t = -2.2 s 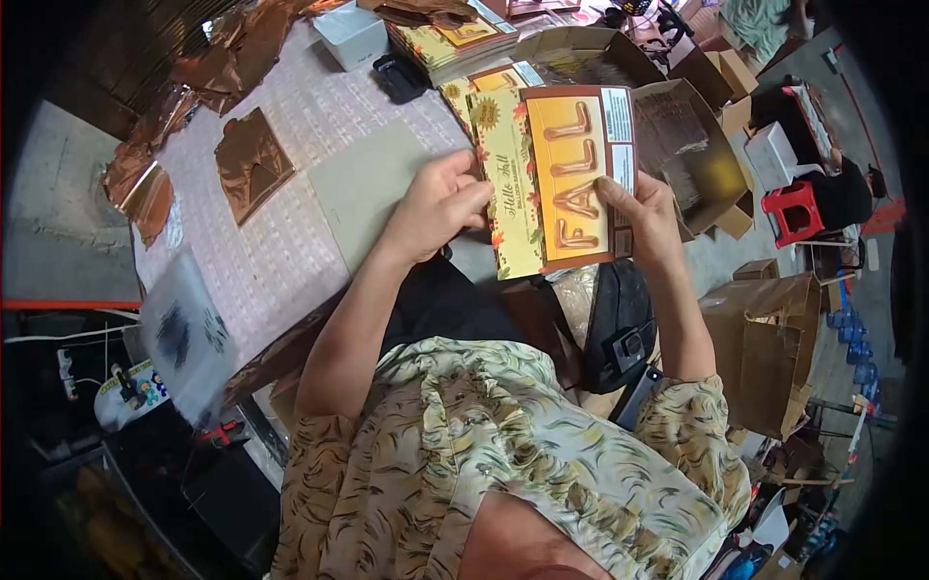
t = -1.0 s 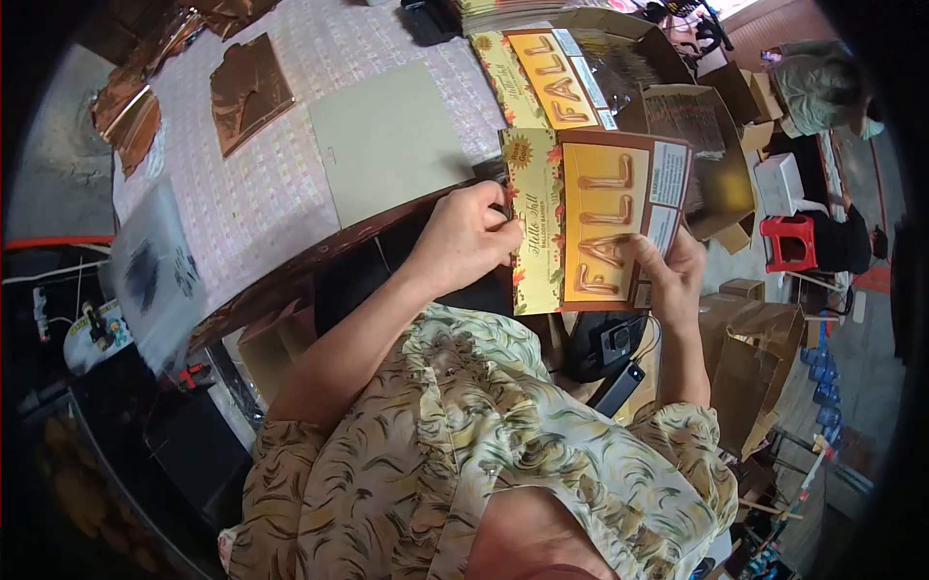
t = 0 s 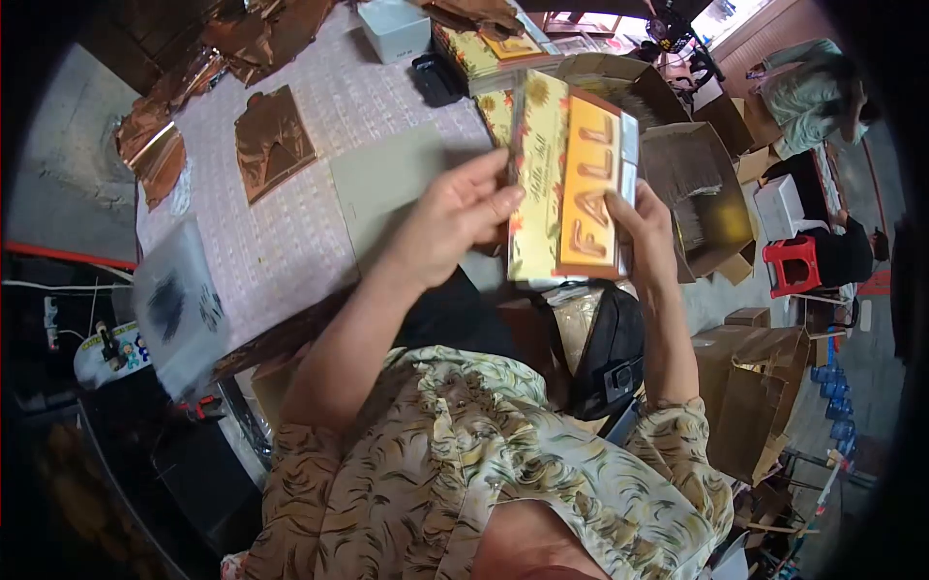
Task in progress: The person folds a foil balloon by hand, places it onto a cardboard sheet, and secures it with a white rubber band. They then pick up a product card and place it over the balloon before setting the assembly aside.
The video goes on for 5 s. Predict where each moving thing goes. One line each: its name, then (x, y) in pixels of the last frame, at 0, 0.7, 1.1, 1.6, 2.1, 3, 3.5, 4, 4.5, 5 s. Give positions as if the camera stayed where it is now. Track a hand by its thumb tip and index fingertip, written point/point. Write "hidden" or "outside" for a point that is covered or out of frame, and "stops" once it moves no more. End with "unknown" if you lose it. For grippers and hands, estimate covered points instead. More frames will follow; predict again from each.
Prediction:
stack of yellow FALL product cards: (572, 181) (540, 101) (549, 122) (604, 137) (602, 124) (343, 50) (345, 33) (353, 75) (365, 56) (509, 129)
left hand: (519, 193)/(530, 159) (492, 123)/(519, 104) (507, 129)/(498, 104) (558, 155)/(570, 146) (510, 130)/(524, 129) (322, 82)/(310, 64) (322, 78)/(316, 51) (330, 97)/(328, 81) (341, 99)/(356, 70) (440, 138)/(452, 136)
right hand: (609, 193)/(607, 182) (585, 134)/(569, 116) (597, 148)/(584, 133) (644, 172)/(645, 145) (644, 158)/(642, 135) (400, 58)/(399, 34) (414, 46)/(412, 37) (400, 93)/(396, 76) (464, 73)/(463, 55) (582, 146)/(578, 121)

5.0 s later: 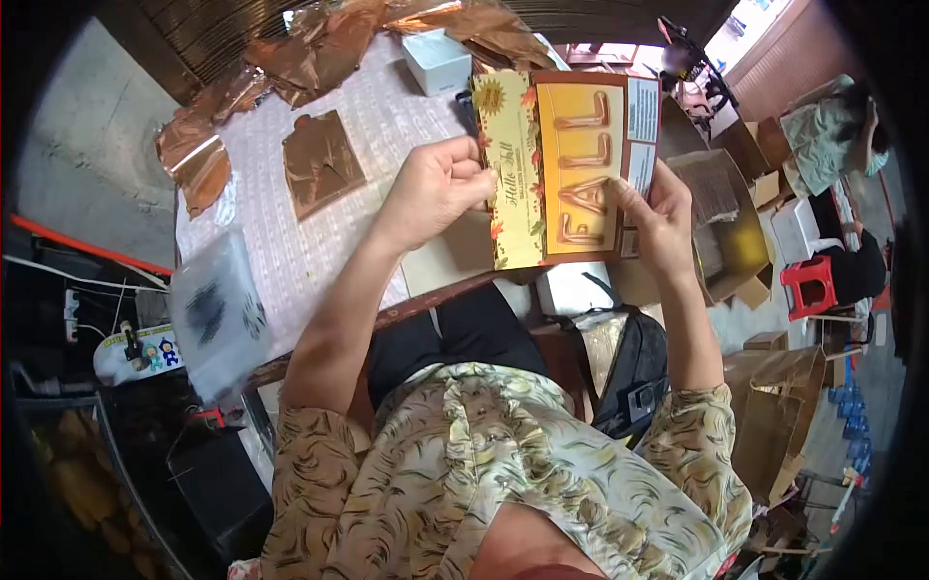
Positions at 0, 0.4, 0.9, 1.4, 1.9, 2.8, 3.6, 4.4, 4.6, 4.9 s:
stack of yellow FALL product cards: (566, 168) (598, 192) (612, 211) (623, 232) (629, 194) (598, 84) (525, 67) stops
stack of yellow FALL product cards: (554, 147) (554, 147) (554, 147) (554, 147) (554, 147) (554, 147) (554, 147) (592, 162) (592, 160) (601, 157)
left hand: (495, 171)/(505, 169) (529, 187)/(528, 173) (546, 210)/(550, 202) (559, 233)/(580, 230) (513, 245)/(515, 241) (497, 57)/(494, 53) (529, 180)/(527, 176) (571, 240)/(557, 218) (566, 241)/(553, 222) (566, 241)/(548, 219)
right hand: (613, 180)/(610, 157) (642, 219)/(643, 192) (653, 236)/(653, 209) (664, 243)/(656, 219) (665, 218)/(659, 189) (645, 105)/(635, 106) (628, 127)/(629, 125) (635, 193)/(638, 210) (636, 187)/(639, 196) (644, 196)/(637, 185)

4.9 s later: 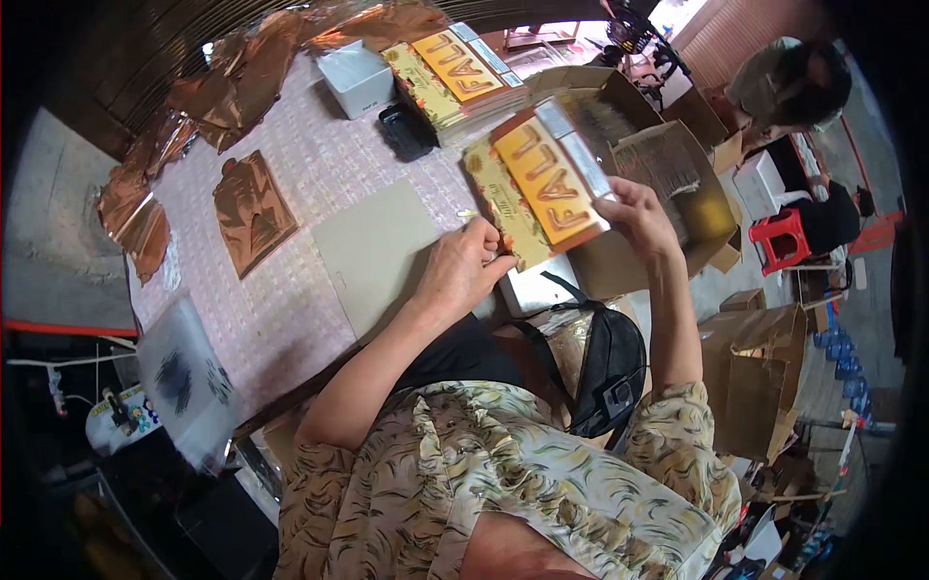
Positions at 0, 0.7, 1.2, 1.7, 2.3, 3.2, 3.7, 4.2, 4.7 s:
stack of yellow FALL product cards: (539, 183) (501, 210) (566, 215) (570, 244) (570, 243) (462, 70) stops
left hand: (513, 265)/(490, 244) (461, 213)/(460, 178) (497, 242)/(516, 209) (504, 242)/(507, 224) (491, 255)/(512, 243) (498, 348)/(505, 332) (436, 254)/(438, 239) (441, 258)/(440, 251) (444, 253)/(439, 247)
right hand: (596, 203)/(587, 188) (548, 235)/(547, 218) (607, 221)/(601, 202) (611, 261)/(608, 242) (613, 253)/(604, 228) (487, 48)/(489, 46) (470, 221)/(464, 206) (473, 298)/(465, 268) (502, 319)/(493, 311)

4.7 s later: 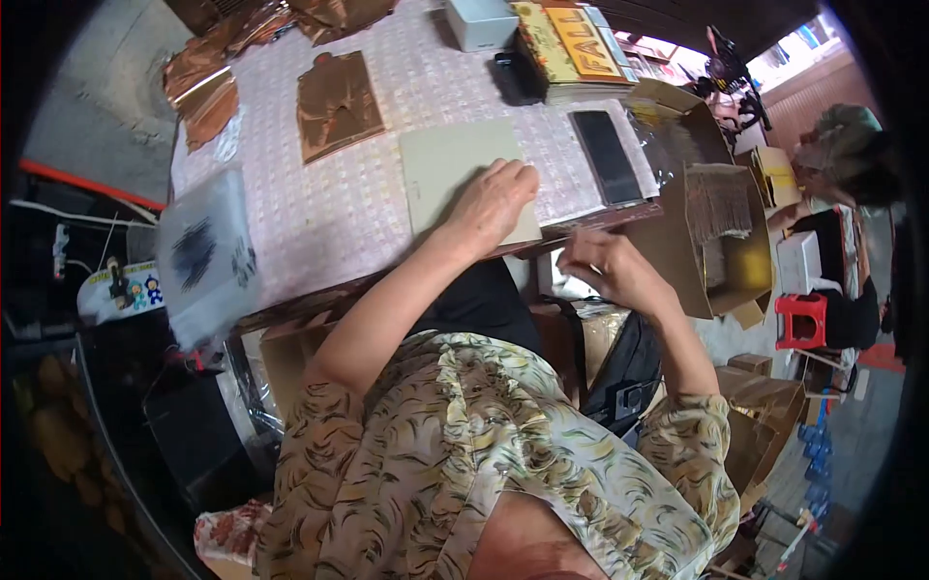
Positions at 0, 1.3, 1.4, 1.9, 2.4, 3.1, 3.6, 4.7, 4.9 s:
gray cardboard sheet: (467, 184) (415, 144) (443, 153) (448, 155) stops
coiled white band: hidden hidden hidden hidden hidden (438, 117) (464, 142) (451, 142) (460, 148)
coiled white band: hidden hidden hidden hidden hidden (335, 117) (346, 126) (166, 59) (164, 65)
left hand: (531, 196)/(528, 189) (359, 198)/(356, 186) (297, 181)/(299, 178) (229, 132)/(222, 134) (212, 115)/(210, 124) (430, 112)/(432, 121) (326, 127)/(320, 121) (159, 62)/(171, 62) (157, 68)/(167, 69)
right hand: (570, 275)/(565, 264) (496, 142)/(506, 151) (505, 147)/(512, 153) (501, 144)/(512, 150) (501, 147)/(515, 149) (457, 122)/(456, 93) (467, 132)/(466, 131) (455, 150)/(452, 139) (464, 151)/(465, 151)

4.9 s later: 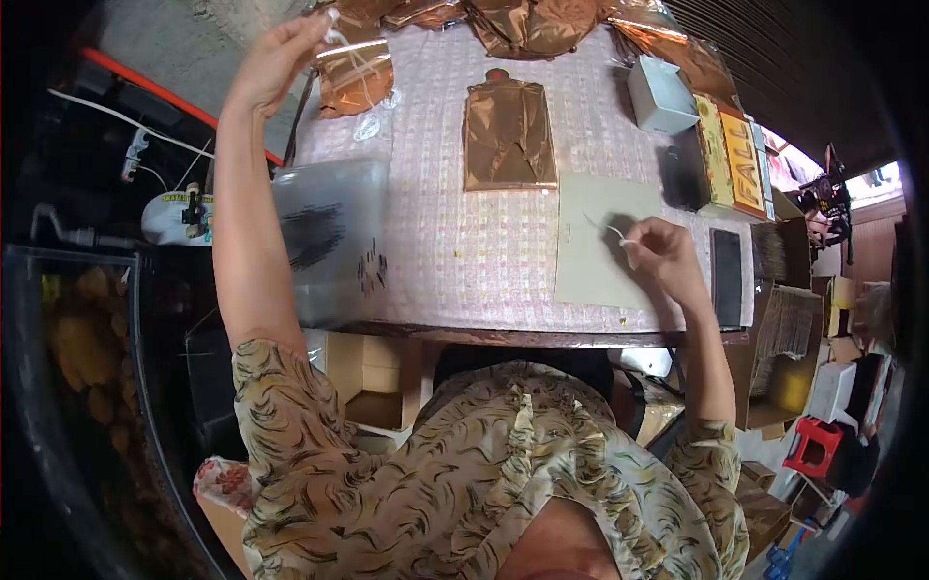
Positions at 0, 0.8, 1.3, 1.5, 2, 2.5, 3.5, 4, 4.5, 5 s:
copper foil balloon: (509, 133) (509, 133) (509, 133) (509, 133) (508, 134) (505, 136) (497, 197) (497, 196) (497, 195) (497, 182)
coiled white band: (332, 20) (365, 127) stops
left hand: (327, 22)/(335, 26) (544, 245)/(546, 223) (478, 188)/(478, 178) (452, 161)/(452, 158) (471, 126)/(460, 142) (471, 139)/(456, 140) (449, 194)/(462, 172) (452, 201)/(464, 192) stops
right hand: (629, 248)/(630, 248) (630, 250)/(635, 232) (633, 225)/(633, 197) (590, 158)/(588, 151) (541, 121)/(550, 134) (531, 122)/(540, 132) (544, 195)/(535, 186) (547, 202)/(532, 188) (547, 200)/(536, 189) (548, 194)/(543, 188)

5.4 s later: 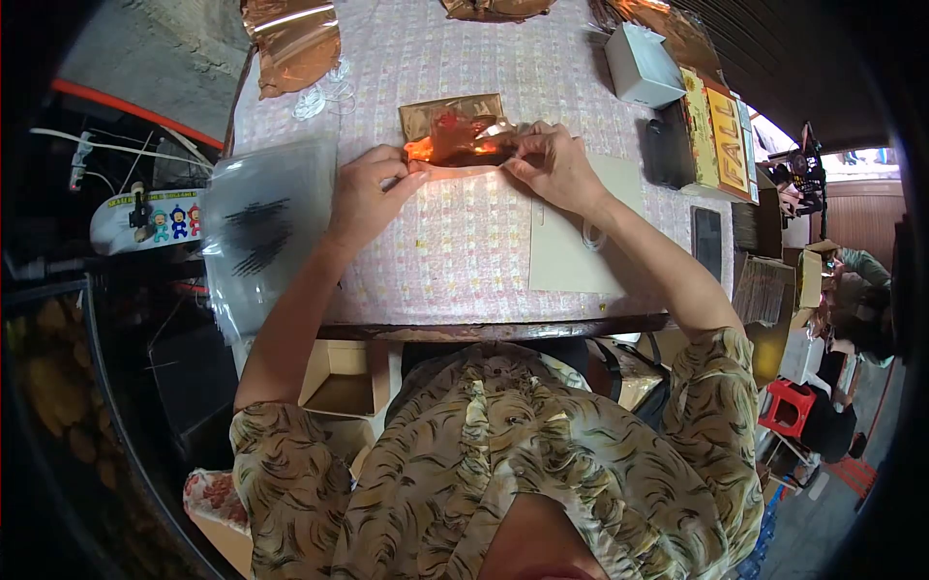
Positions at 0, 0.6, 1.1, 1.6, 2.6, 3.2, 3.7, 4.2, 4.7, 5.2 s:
left hand: (417, 179)/(409, 175) (418, 164)/(406, 172) (422, 165)/(402, 174) (422, 167)/(404, 170) (441, 169)/(442, 127) (449, 131)/(434, 104) (452, 127)/(444, 110) (450, 115)/(442, 111) (429, 110)/(422, 81) (445, 172)/(434, 121)
right hand: (507, 168)/(517, 166) (506, 162)/(517, 164) (508, 163)/(514, 143) (443, 207)/(470, 131) (438, 208)/(479, 132) (437, 208)/(482, 132) (437, 209)/(482, 131) (438, 209)/(476, 133) (438, 207)/(454, 139) (439, 207)/(453, 140)

